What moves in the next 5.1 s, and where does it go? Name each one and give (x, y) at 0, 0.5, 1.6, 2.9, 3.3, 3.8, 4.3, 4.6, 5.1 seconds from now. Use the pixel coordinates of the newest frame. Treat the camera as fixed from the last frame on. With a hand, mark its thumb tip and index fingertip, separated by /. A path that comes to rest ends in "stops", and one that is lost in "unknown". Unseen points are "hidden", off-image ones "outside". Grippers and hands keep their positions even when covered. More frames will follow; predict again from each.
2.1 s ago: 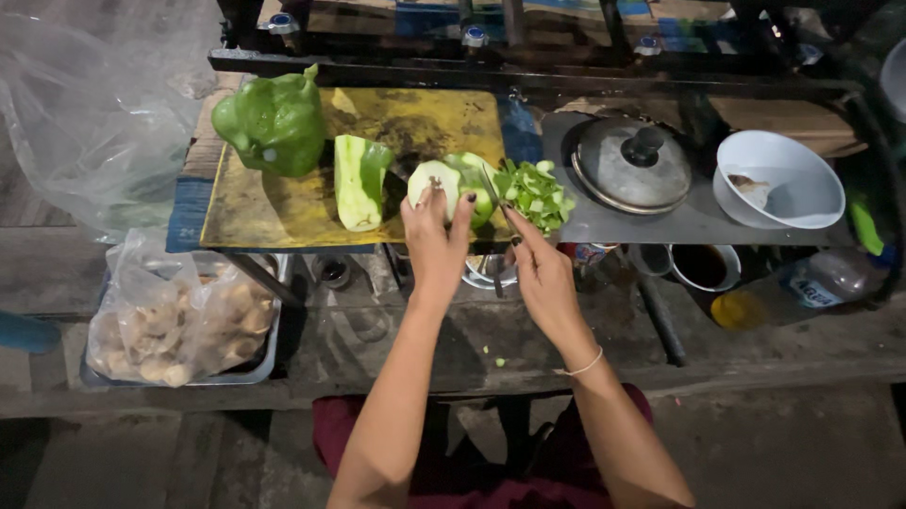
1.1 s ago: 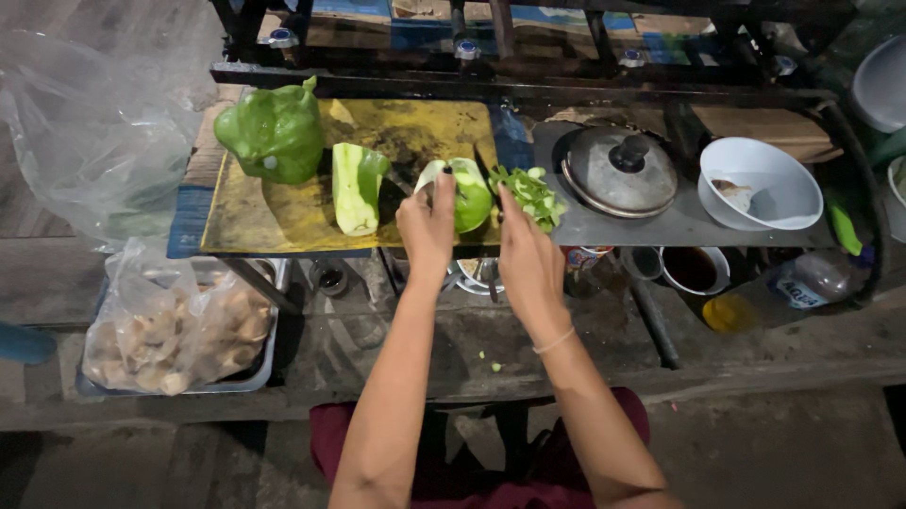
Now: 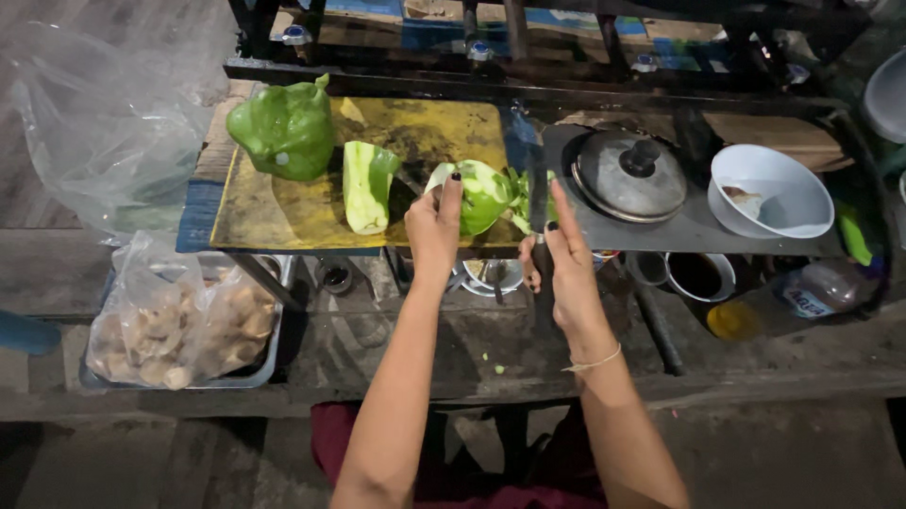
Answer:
black-handled knife: (539, 229) (529, 236) (515, 185) (504, 204) (543, 185) (531, 194) (519, 198) (548, 166) (543, 179)
left hand: (456, 178)/(456, 196) (461, 178)/(456, 187) (457, 180)/(456, 186) (476, 203)/(466, 199) (475, 217)/(465, 204) (473, 199)/(466, 199) (479, 204)/(469, 201) (478, 211)/(465, 203) (468, 194)/(455, 194)
right hand: (547, 228)/(555, 185) (533, 228)/(531, 189) (508, 208)/(510, 188) (525, 241)/(517, 197) (551, 218)/(548, 182) (555, 238)/(542, 187) (534, 242)/(528, 200) (562, 203)/(557, 168) (559, 219)/(553, 169)

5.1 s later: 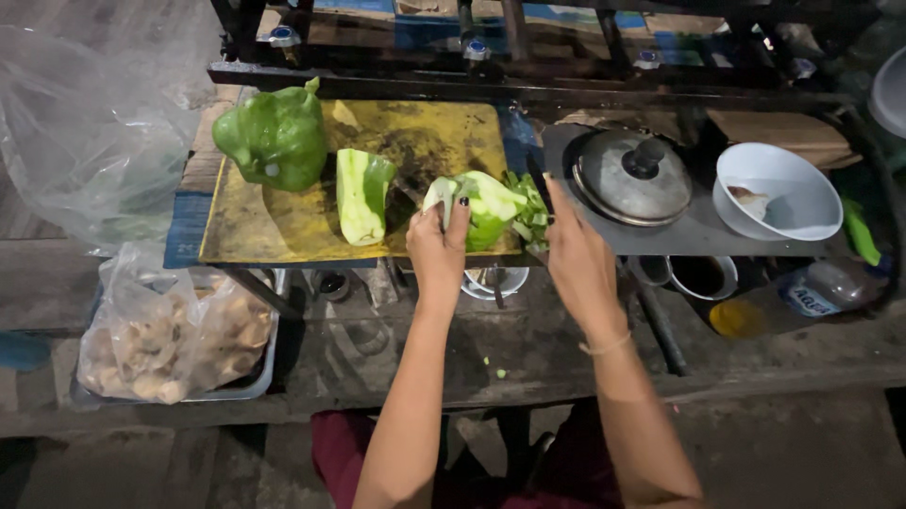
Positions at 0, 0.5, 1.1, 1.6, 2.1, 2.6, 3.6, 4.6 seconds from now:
black-handled knife: (541, 187) (515, 226) (530, 223) (545, 243) (539, 242) (530, 248) (556, 191) (480, 253)
left hand: (463, 203)/(450, 202) (461, 199)/(452, 204) (462, 198)/(452, 207) (460, 197)/(450, 206) (461, 199)/(450, 201) (460, 200)/(448, 201) (452, 196)/(459, 197) (438, 185)/(441, 214)
right hand: (557, 228)/(551, 177) (528, 268)/(528, 218) (537, 240)/(533, 203) (551, 233)/(538, 217) (543, 232)/(529, 228) (534, 223)/(522, 217) (547, 225)/(563, 183) (507, 289)/(491, 251)

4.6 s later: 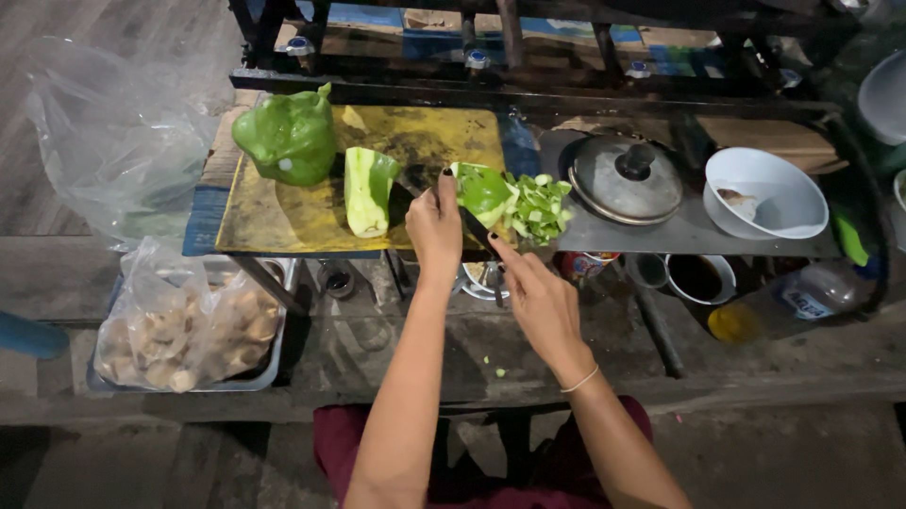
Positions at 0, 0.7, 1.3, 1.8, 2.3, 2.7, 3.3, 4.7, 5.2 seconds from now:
black-handled knife: (484, 238) (521, 205) (550, 180) (568, 172) (564, 170) (541, 183) (501, 204) (520, 213) (506, 191)
left hand: (446, 177)/(448, 205) (453, 182)/(457, 190) (471, 199)/(453, 192) (471, 198)/(451, 194) (468, 198)/(450, 194) (468, 198)/(448, 192) (474, 196)/(459, 185) (487, 200)/(470, 182) (488, 200)/(469, 189)
right hand: (510, 272)/(495, 235) (522, 212)/(516, 177) (562, 223)/(536, 191) (549, 198)/(546, 187) (553, 197)/(547, 186) (544, 217)/(537, 174) (522, 232)/(506, 198) (545, 238)/(528, 203) (530, 215)/(520, 183)

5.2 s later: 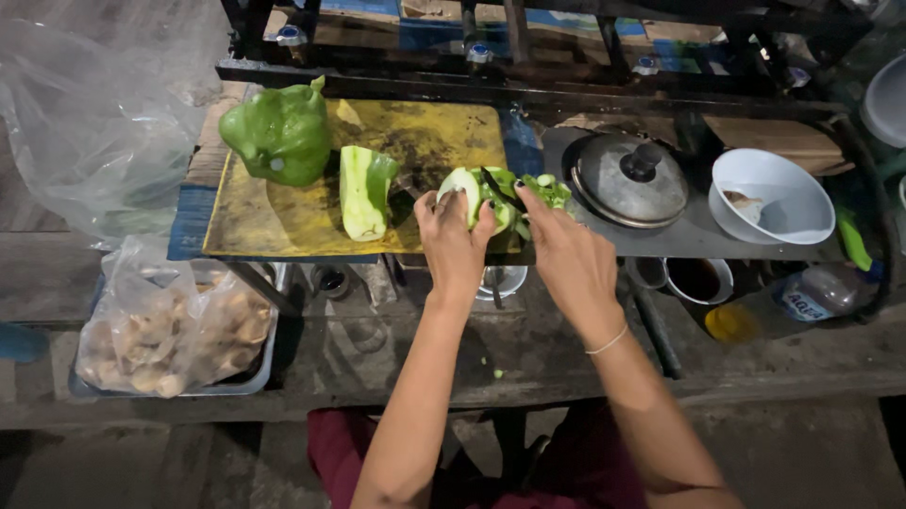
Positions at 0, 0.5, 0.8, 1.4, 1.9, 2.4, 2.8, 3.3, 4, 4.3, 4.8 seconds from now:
black-handled knife: (507, 197) (550, 178) (553, 187) (559, 208) (549, 225) (508, 255) (510, 251) (495, 215) (545, 188) (554, 191) (562, 213)
left hand: (487, 204)/(467, 192) (466, 207)/(450, 199) (466, 207)/(451, 200) (464, 211)/(451, 202) (464, 210)/(449, 202) (475, 211)/(465, 203) (472, 205)/(461, 206) (465, 208)/(455, 208) (465, 200)/(455, 206) (469, 201)/(456, 198) (471, 203)/(461, 202)
right hand: (532, 222)/(521, 188) (562, 212)/(540, 177) (556, 222)/(545, 177) (542, 200)/(536, 177) (537, 247)/(559, 204) (528, 294)/(521, 254) (533, 289)/(524, 250) (522, 244)/(522, 203) (561, 233)/(550, 186) (559, 224)/(558, 183) (553, 213)/(558, 193)

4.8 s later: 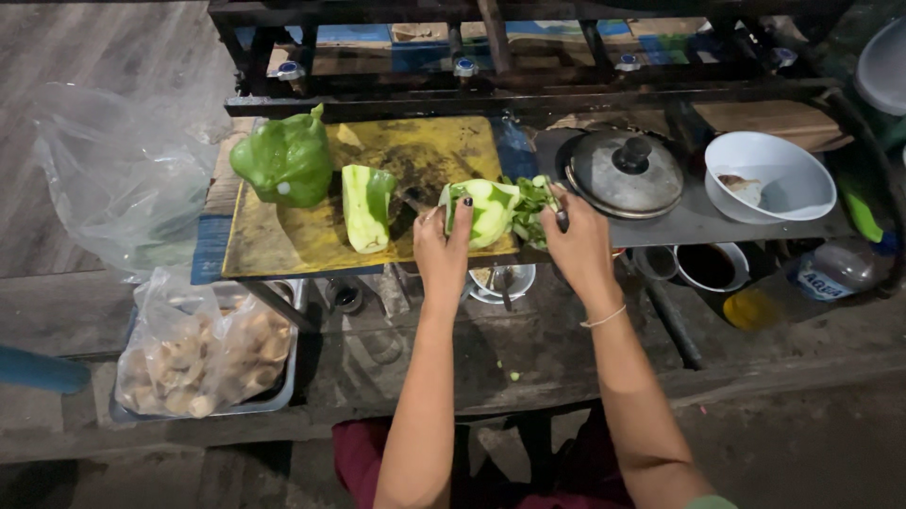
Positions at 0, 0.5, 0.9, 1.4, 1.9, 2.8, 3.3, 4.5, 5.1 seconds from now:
black-handled knife: (556, 206) (518, 203) (499, 215) (504, 217) (509, 219) (541, 168) hidden (493, 242) (495, 248)
left hand: (466, 204)/(459, 204) (467, 203)/(455, 204) (468, 205)/(456, 206) (465, 207)/(456, 212) (468, 206)/(458, 209) (467, 213)/(456, 218) (472, 230)/(459, 214) (484, 249)/(469, 220) (498, 250)/(476, 221)
right hand: (548, 207)/(552, 187) (535, 230)/(523, 189) (528, 242)/(508, 207) (541, 198)/(530, 163) (522, 254)/(521, 215) (552, 203)/(551, 171) (543, 235)/(536, 198) (515, 265)/(508, 226) (560, 230)/(549, 190)

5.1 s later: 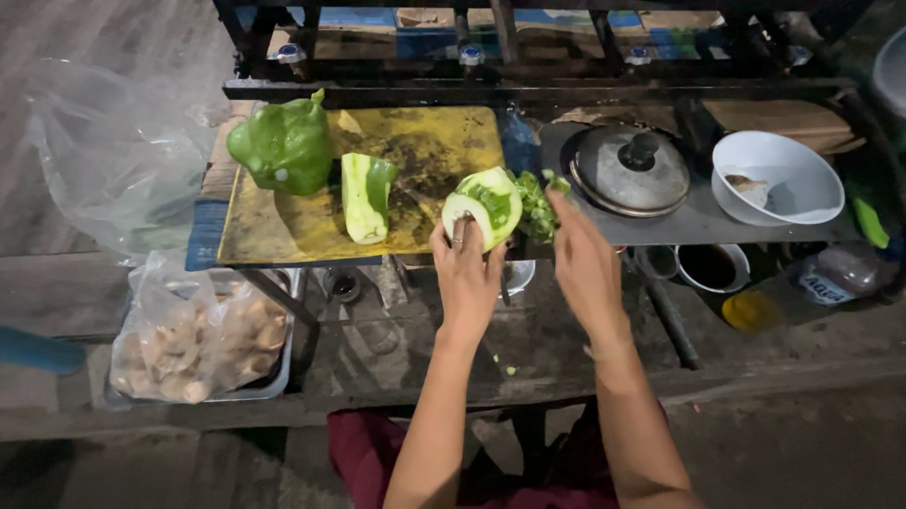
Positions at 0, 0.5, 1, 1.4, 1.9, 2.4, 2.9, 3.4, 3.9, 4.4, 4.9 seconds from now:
black-handled knife: (495, 245) (497, 251) (499, 213) (505, 189) (521, 232) (555, 161) (547, 184) (543, 188) (506, 244) (503, 208) (532, 215)
left hand: (499, 246)/(477, 217) (490, 253)/(474, 221) (496, 234)/(484, 204) (505, 227)/(494, 212) (501, 242)/(489, 221) (496, 248)/(482, 220) (493, 228)/(477, 202) (486, 231)/(471, 204) (494, 247)/(470, 211) (509, 243)/(495, 218) (500, 232)/(484, 210)
right hand: (562, 228)/(552, 187) (528, 284)/(511, 246) (525, 242)/(518, 205) (521, 217)/(517, 184) (542, 257)/(529, 220) (579, 198)/(568, 161) (566, 226)/(554, 185) (561, 227)/(558, 187) (539, 271)/(514, 236) (524, 237)/(513, 200) (546, 224)/(525, 194)

